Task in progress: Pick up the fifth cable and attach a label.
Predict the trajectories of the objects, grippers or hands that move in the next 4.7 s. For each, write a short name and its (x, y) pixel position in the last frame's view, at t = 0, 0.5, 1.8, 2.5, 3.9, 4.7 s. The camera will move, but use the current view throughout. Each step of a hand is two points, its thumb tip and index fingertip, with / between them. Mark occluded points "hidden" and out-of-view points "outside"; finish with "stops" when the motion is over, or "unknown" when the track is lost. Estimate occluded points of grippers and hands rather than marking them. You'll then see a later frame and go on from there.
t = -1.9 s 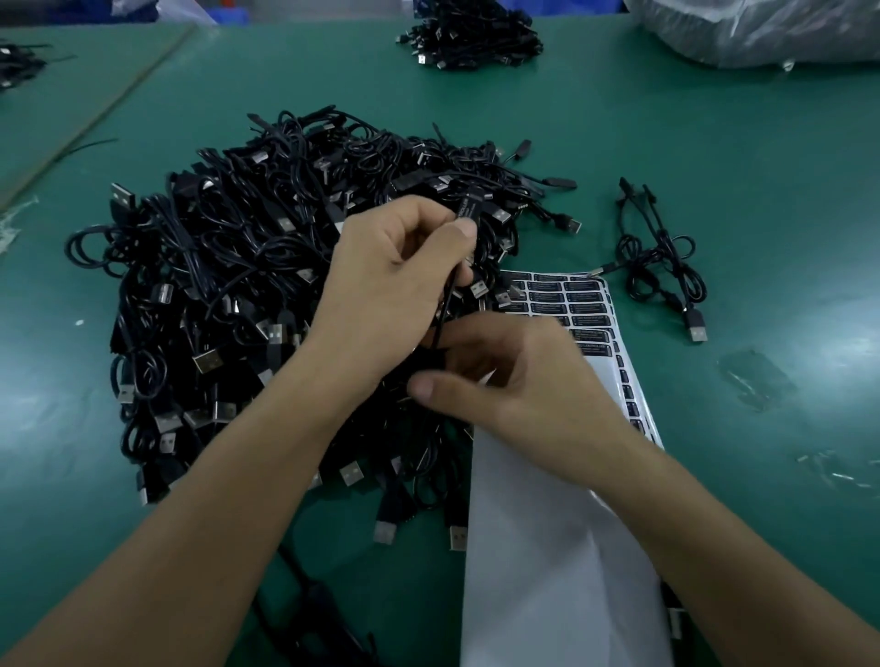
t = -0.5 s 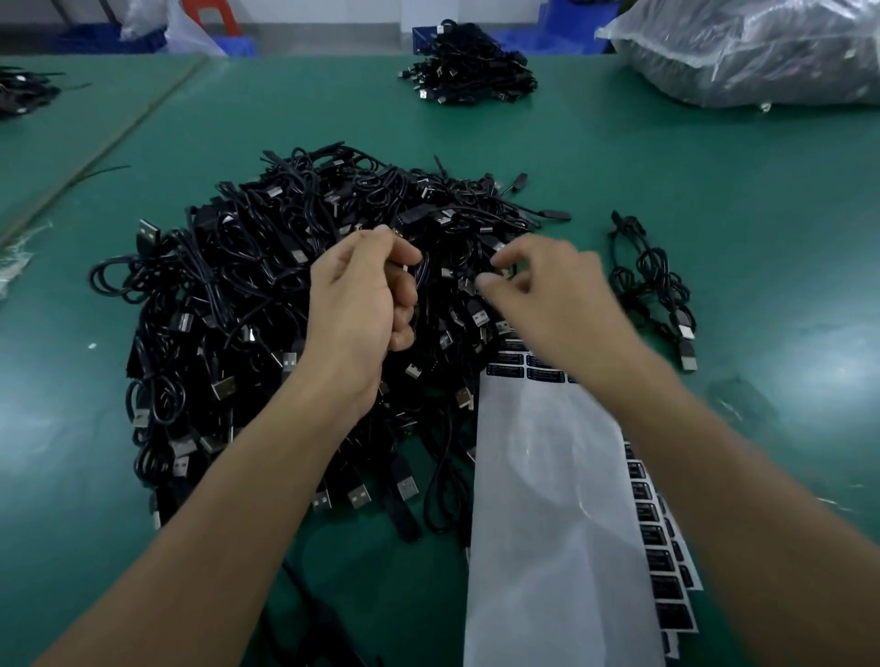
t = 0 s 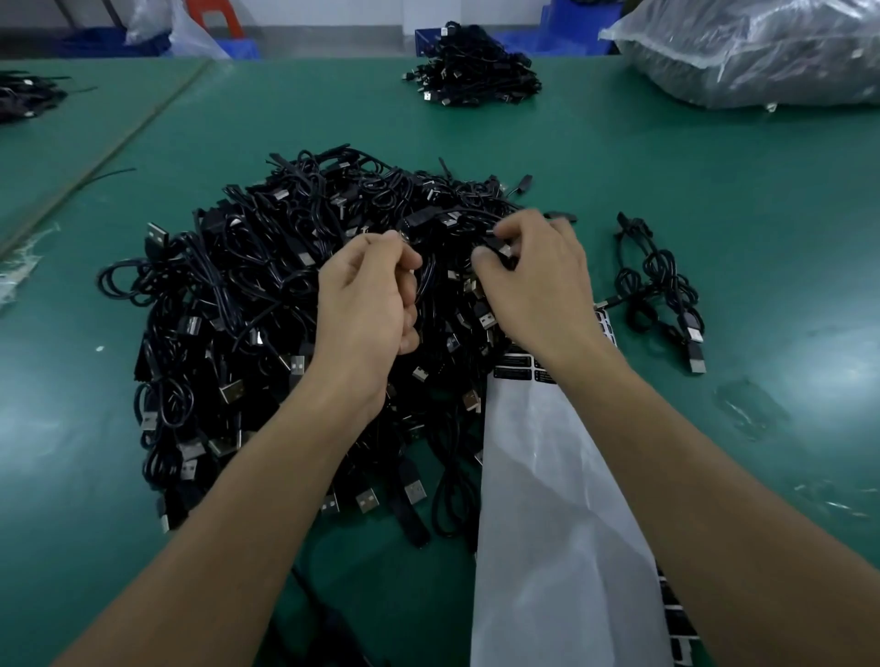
coiled black USB cable: (498, 250) (504, 224) (441, 336) (492, 341) (524, 315) (533, 324)
white backing sheet with black labels: (564, 506) (564, 506) (564, 506) (565, 509) (614, 509) (626, 520)
small black label sticker: hidden hidden hidden (595, 373) (576, 350) (570, 360)
left hand: (393, 239)/(421, 267) (393, 246)/(415, 274) (433, 218)/(468, 264) (513, 327)/(523, 360) (553, 358)/(533, 334) (549, 358)/(533, 341)
right hand: (483, 245)/(490, 230) (506, 227)/(504, 213) (459, 327)/(437, 339) (561, 388)/(593, 368) (574, 362)/(584, 362) (559, 367)/(563, 365)

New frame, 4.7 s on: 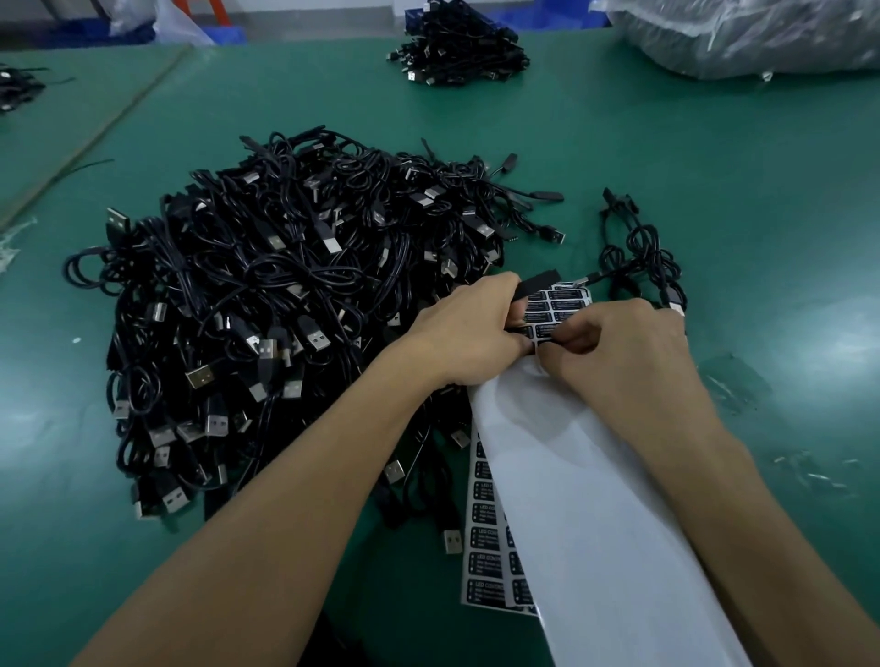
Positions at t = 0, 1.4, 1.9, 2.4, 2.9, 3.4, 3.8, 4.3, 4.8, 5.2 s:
coiled black USB cable: (512, 303) (506, 297) (505, 295) (510, 298) (473, 250) (409, 295) (427, 307) (440, 315) (467, 348) (475, 375)
white backing sheet with black labels: (598, 495) (582, 509) (588, 507) (573, 502) stops
small black label sticker: (550, 338) (544, 335) (544, 333) (607, 293) (540, 283) (476, 329) (487, 337) (516, 304) (495, 295) (502, 294)
left hand: (528, 338)/(512, 321) (525, 336)/(509, 315) (528, 337)/(508, 313) (536, 350)/(513, 319) (538, 269)/(477, 276) (465, 322)/(411, 313) (481, 356)/(430, 328) (446, 285)/(458, 327) (470, 308)/(492, 344) (492, 333)/(521, 353)
right hand: (538, 345)/(543, 343) (546, 338)/(547, 368) (552, 336)/(544, 364) (639, 289)/(621, 302) (547, 279)/(534, 281) (481, 338)/(479, 329) (495, 328)/(490, 321) (520, 303)/(519, 318) (516, 304)/(500, 302) (506, 297)/(503, 301)

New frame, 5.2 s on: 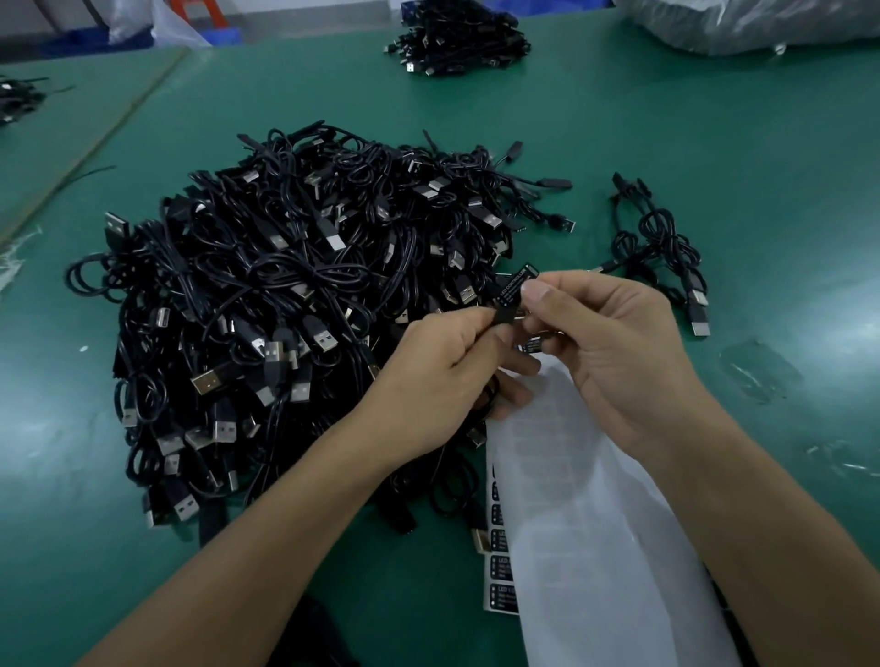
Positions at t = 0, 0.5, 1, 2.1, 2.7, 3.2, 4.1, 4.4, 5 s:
coiled black USB cable: (488, 371) (488, 379) (492, 383) (494, 388) stops
small black label sticker: (514, 286) (514, 294) (516, 294) (511, 303) stops
left hand: (505, 326)/(535, 347) (494, 325)/(522, 357) (505, 327)/(531, 348) (510, 336)/(524, 351) (504, 338)/(515, 351) (507, 323)/(529, 346) (510, 324)/(534, 339) stops
right hand: (518, 289)/(516, 293) (523, 293)/(519, 302) (526, 291)/(524, 298) (519, 298)/(520, 307) (516, 297)/(515, 308) stops

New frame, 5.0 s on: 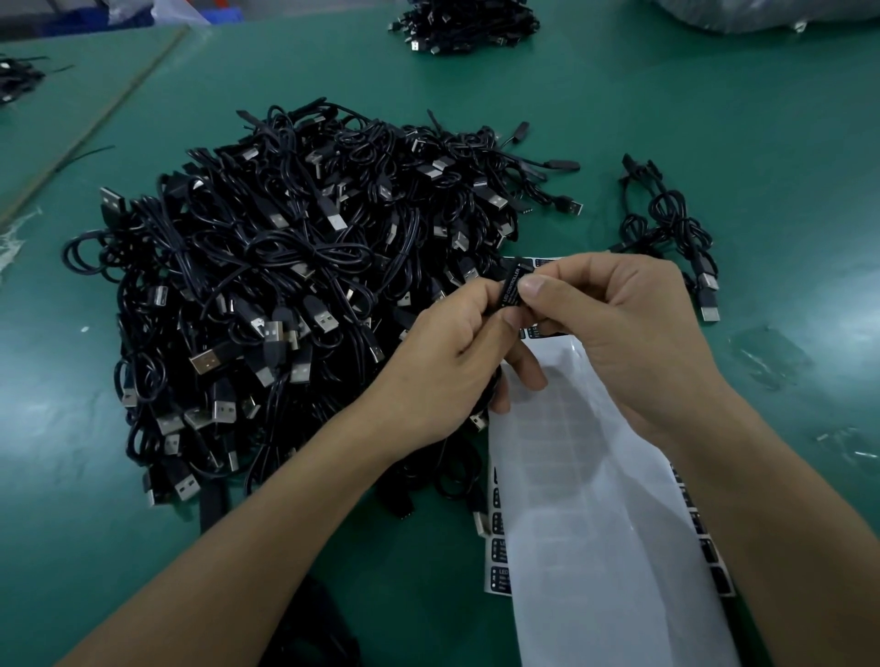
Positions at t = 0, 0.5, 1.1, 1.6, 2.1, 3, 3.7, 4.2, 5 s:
right hand: (523, 282)/(519, 293) (523, 279)/(520, 288) (518, 276)/(519, 282) (517, 277)/(517, 278) (513, 275)/(517, 271) (522, 273)/(517, 285) (521, 278)/(520, 292) (521, 277)/(522, 285) (519, 276)/(521, 282)

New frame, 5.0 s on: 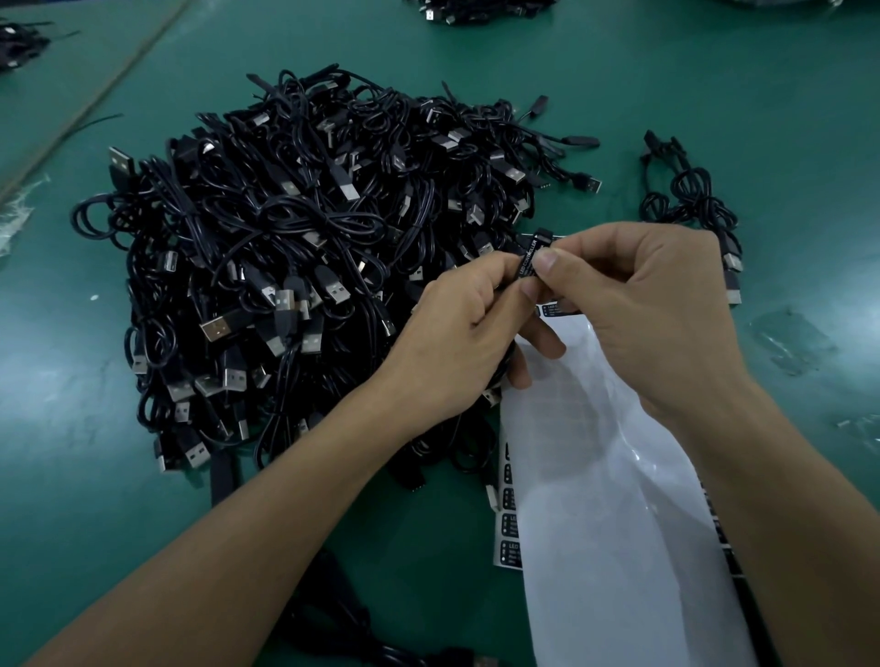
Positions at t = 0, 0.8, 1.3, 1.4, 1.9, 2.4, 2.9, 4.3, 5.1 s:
left hand: (535, 273)/(550, 298) (536, 274)/(553, 295) (534, 272)/(558, 293) (534, 273)/(556, 293) (529, 275)/(552, 294) (531, 275)/(556, 294) (534, 273)/(557, 293) (520, 274)/(543, 300) (516, 272)/(543, 313)
right hand: (538, 250)/(539, 255) (539, 247)/(539, 258) (537, 249)/(539, 254) (537, 248)/(539, 253) (535, 247)/(540, 252) (537, 248)/(540, 255) (538, 248)/(539, 253) (532, 251)/(575, 214) (570, 223)/(551, 286)

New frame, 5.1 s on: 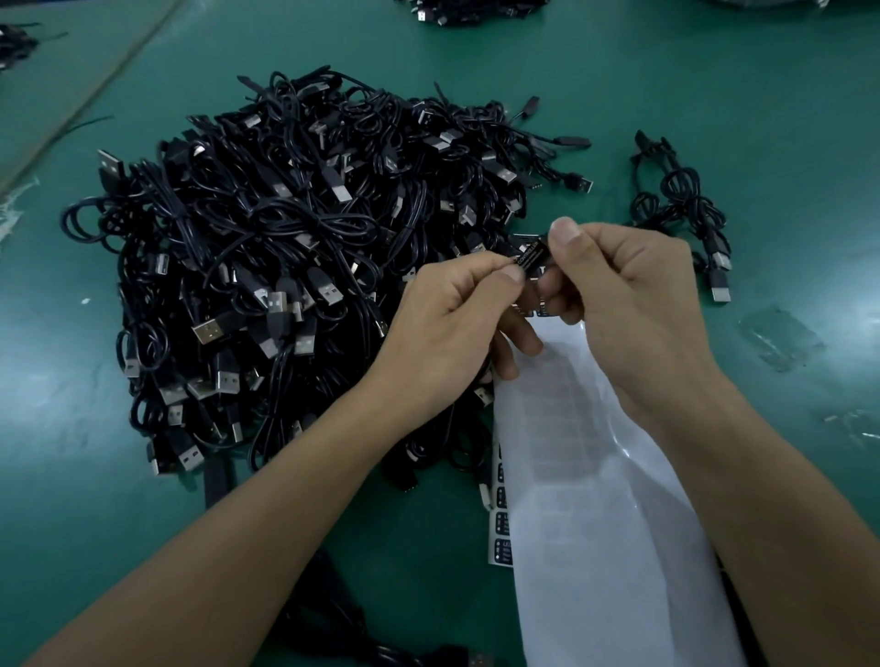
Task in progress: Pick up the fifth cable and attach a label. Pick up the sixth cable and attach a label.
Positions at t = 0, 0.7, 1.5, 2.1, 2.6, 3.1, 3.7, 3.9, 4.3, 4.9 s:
coiled black USB cable: (491, 344) (445, 291) (684, 192) (694, 193) stops
coiled black USB cable: hidden hidden hidden (482, 179) (484, 168) (436, 196) (456, 310) (417, 335) (387, 361) (429, 433)
small black label sticker: (532, 256) (440, 159) hidden hidden hidden hidden hidden hidden hidden hidden
left hand: (507, 272)/(534, 312) (440, 179)/(463, 211) (389, 177)/(414, 190) (370, 179)/(397, 184) (353, 163)/(378, 186) (332, 148)/(357, 199) (400, 151)/(436, 198) (401, 172)/(416, 169) (376, 130)/(420, 169) (514, 271)/(526, 266)
right hand: (560, 224)/(542, 285) (421, 340)/(437, 352) (695, 172)/(714, 217) (457, 165)/(485, 203) (467, 152)/(468, 164) (431, 159)/(432, 183) (434, 283)/(427, 286) (409, 331)/(407, 336) (455, 361)/(429, 332) (559, 309)/(582, 279)

